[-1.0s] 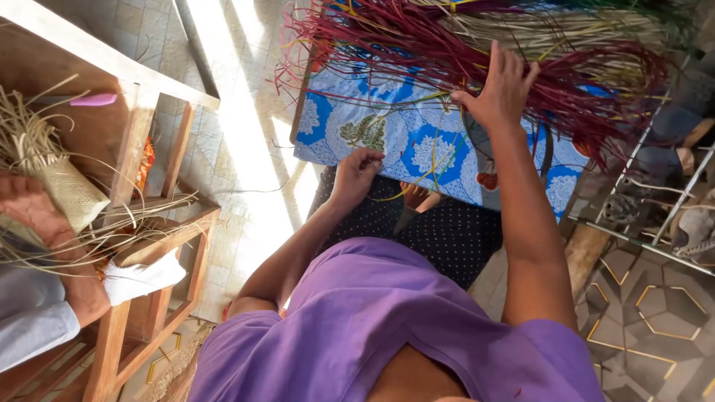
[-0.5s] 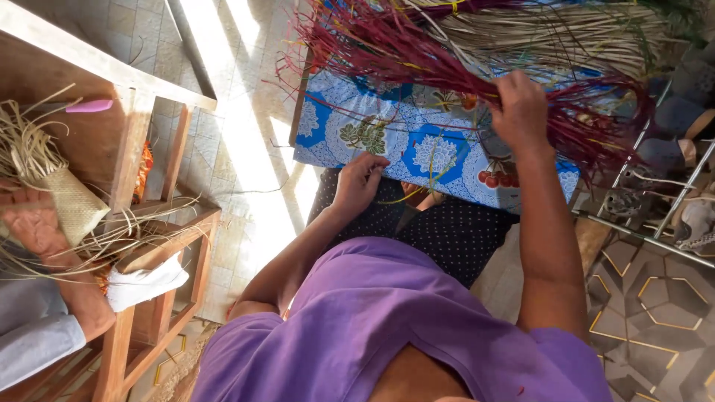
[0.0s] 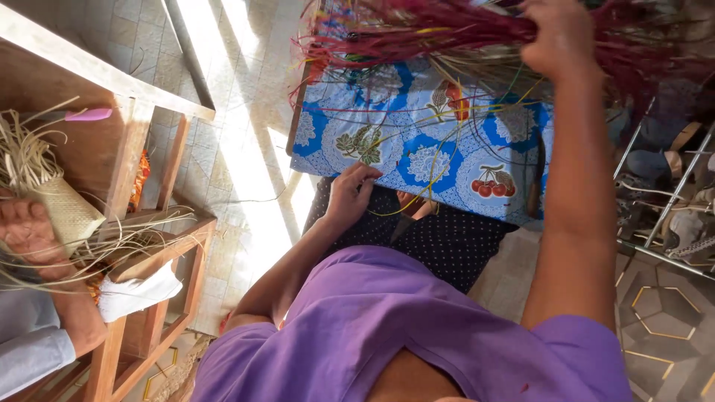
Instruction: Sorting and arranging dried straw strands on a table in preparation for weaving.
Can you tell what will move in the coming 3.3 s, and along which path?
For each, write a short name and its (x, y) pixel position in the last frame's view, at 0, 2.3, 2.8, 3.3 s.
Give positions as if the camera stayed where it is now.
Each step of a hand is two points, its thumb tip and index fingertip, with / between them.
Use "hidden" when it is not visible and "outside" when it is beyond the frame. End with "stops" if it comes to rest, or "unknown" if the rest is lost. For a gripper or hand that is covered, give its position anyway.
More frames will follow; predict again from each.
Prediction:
bundle of red, green and yellow dyed straw: (503, 31) (710, 386) (706, 377) (652, 393)
single yellow straw strand: (433, 168) hidden (390, 255) (388, 255)
left hand: (370, 178)/(380, 175) (546, 184)/(595, 121) (532, 178)/(577, 142) (482, 224)/(467, 204)

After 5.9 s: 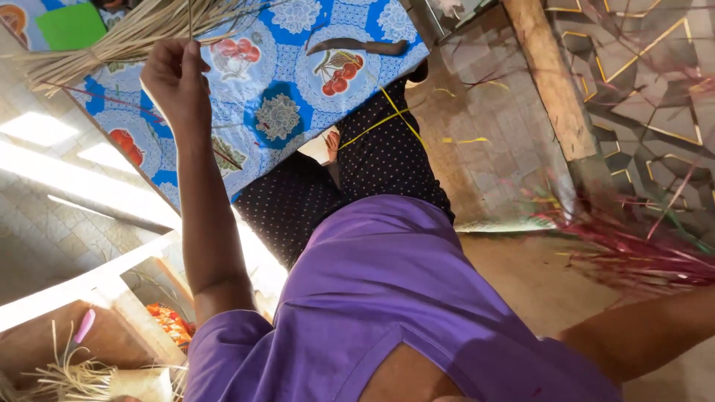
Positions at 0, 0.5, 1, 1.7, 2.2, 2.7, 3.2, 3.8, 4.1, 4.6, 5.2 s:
bundle of red, green and yellow dyed straw: hidden (578, 160) (606, 204) (354, 107) (668, 143) (591, 138) (528, 134) (447, 86) (423, 85) stops
single natural straw strand: (190, 28) (247, 77) (246, 92) (230, 98) (242, 82) (250, 88) (255, 85) (251, 102) (239, 113) (232, 112) (245, 105)
single yellow straw strand: (402, 117) (402, 117) (402, 117) (402, 117) (402, 117) (402, 117) (402, 117) (402, 117) (402, 117) (359, 186) (552, 119)
left hand: (194, 43)/(202, 53) (245, 89)/(250, 96) (245, 106)/(249, 112) (231, 121)/(237, 128) (242, 110)/(248, 116) (247, 113)/(253, 118) (252, 119)/(257, 123) (250, 133)/(255, 137) (239, 142)/(244, 145) (232, 138)/(238, 141) (239, 134)/(244, 137)

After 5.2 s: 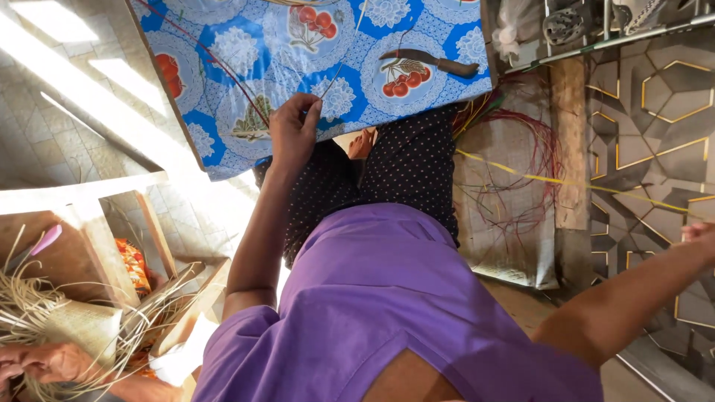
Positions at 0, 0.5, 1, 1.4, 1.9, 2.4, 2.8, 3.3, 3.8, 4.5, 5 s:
single natural straw strand: (335, 76) (325, 84) (332, 87) (381, 58) (340, 104) (354, 110) (344, 115) (347, 75) (299, 46) (287, 67) (287, 67)
single yellow straw strand: (570, 184) (509, 95) stops
single red straw strand: (218, 61) (218, 61) (218, 61) (218, 61) (218, 61) (218, 61) (218, 61) (218, 61) (237, 56) (273, 46) (348, 157)
left hand: (318, 102)/(321, 106) (304, 120)/(306, 126) (312, 123)/(314, 128) (344, 118)/(347, 120) (330, 118)/(331, 116) (327, 135)/(323, 137) (313, 145)/(313, 144) (221, 85)/(204, 78) (177, 18)/(160, 4) (288, 60)/(300, 72) (350, 191)/(348, 194)
right hand: (682, 227)/(678, 228) (433, 37)/(424, 14) (513, 16)/(512, 17) (474, 138)/(479, 141) (529, 45)/(530, 41) (324, 133)/(318, 124) (328, 113)/(326, 114) (326, 73)/(332, 76) outside outside/(248, 13) (302, 98)/(304, 102)

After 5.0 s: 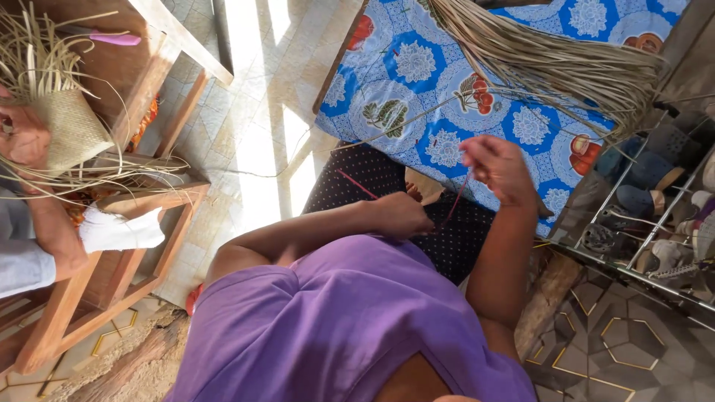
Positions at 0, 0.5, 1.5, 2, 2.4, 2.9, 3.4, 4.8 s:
single red straw strand: (452, 207) (451, 165) (485, 178) hidden hidden hidden hidden hidden
left hand: (425, 229)/(418, 230) (297, 90)/(301, 85) (470, 116)/(477, 120) (496, 156)/(496, 158) (451, 143)/(451, 143) (409, 106)/(411, 106) (454, 30)/(473, 6) outside
right hand: (471, 144)/(466, 148) (593, 165)/(583, 158) (594, 353)/(591, 352) (422, 320)/(418, 324) (524, 358)/(517, 356) (463, 285)/(457, 293) (490, 292)/(487, 290) (638, 123)/(636, 118)

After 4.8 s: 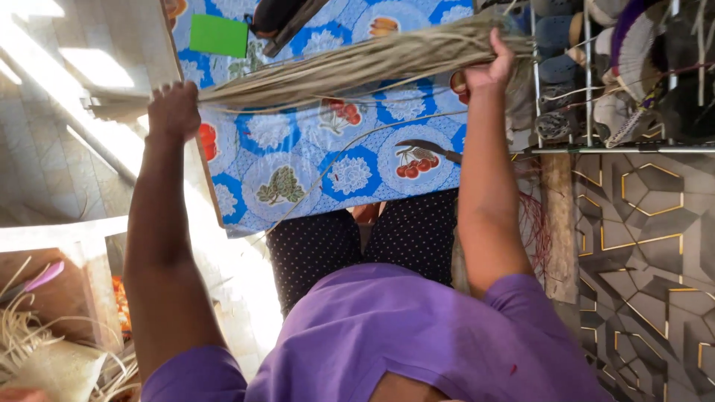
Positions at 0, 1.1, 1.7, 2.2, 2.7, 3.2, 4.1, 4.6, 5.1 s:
tied bundle of natural straw: (335, 73) (315, 92) stops
single natural straw strand: (335, 160) (339, 190) (344, 214) (378, 210) (402, 215) (374, 187) (406, 177) (421, 240) (372, 261)
left hand: (185, 105)/(191, 99) (337, 190)/(335, 187) (337, 220)/(337, 221) (340, 257)/(340, 260) (325, 297)/(325, 302) (363, 206)/(366, 202) (316, 158)/(320, 165) (377, 227)/(389, 244) (359, 240)/(359, 253)
right hand: (491, 32)/(488, 26) (363, 206)/(353, 188) (342, 219)/(347, 219) (417, 149)/(417, 151) (546, 94)/(540, 92) (384, 195)/(379, 185) (642, 242)/(644, 234) (434, 243)/(431, 241) (381, 250)/(380, 264)

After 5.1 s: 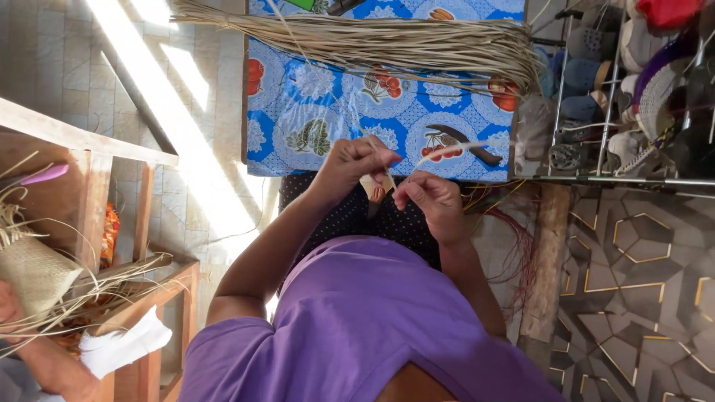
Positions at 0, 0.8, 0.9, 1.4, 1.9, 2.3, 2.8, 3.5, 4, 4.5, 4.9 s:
single natural straw strand: (399, 190) (393, 150) (394, 148) (390, 144) (367, 152) (436, 25) (425, 17) hidden hidden hidden hidden
second natural straw strand: hidden hidden hidden hidden hidden hidden hidden hidden hidden (452, 71) (445, 125)
left hand: (395, 160)/(391, 176) (350, 54)/(350, 60) (352, 53)/(353, 55) (321, 49)/(321, 52) (302, 67)/(301, 68) (308, 2)/outside (318, 97)/(324, 82) (303, 44)/(315, 31) (306, 67)/(320, 18) (362, 123)/(372, 103) (395, 126)/(409, 116)
right hand: (408, 182)/(403, 197) (436, 225)/(435, 235) (441, 227)/(437, 230) (472, 222)/(468, 224) (438, 222)/(437, 221) (472, 72)/(483, 66) (503, 19)/(504, 15) (473, 122)/(469, 118) (462, 79)/(462, 77) (445, 68)/(450, 68) (405, 123)/(408, 132)

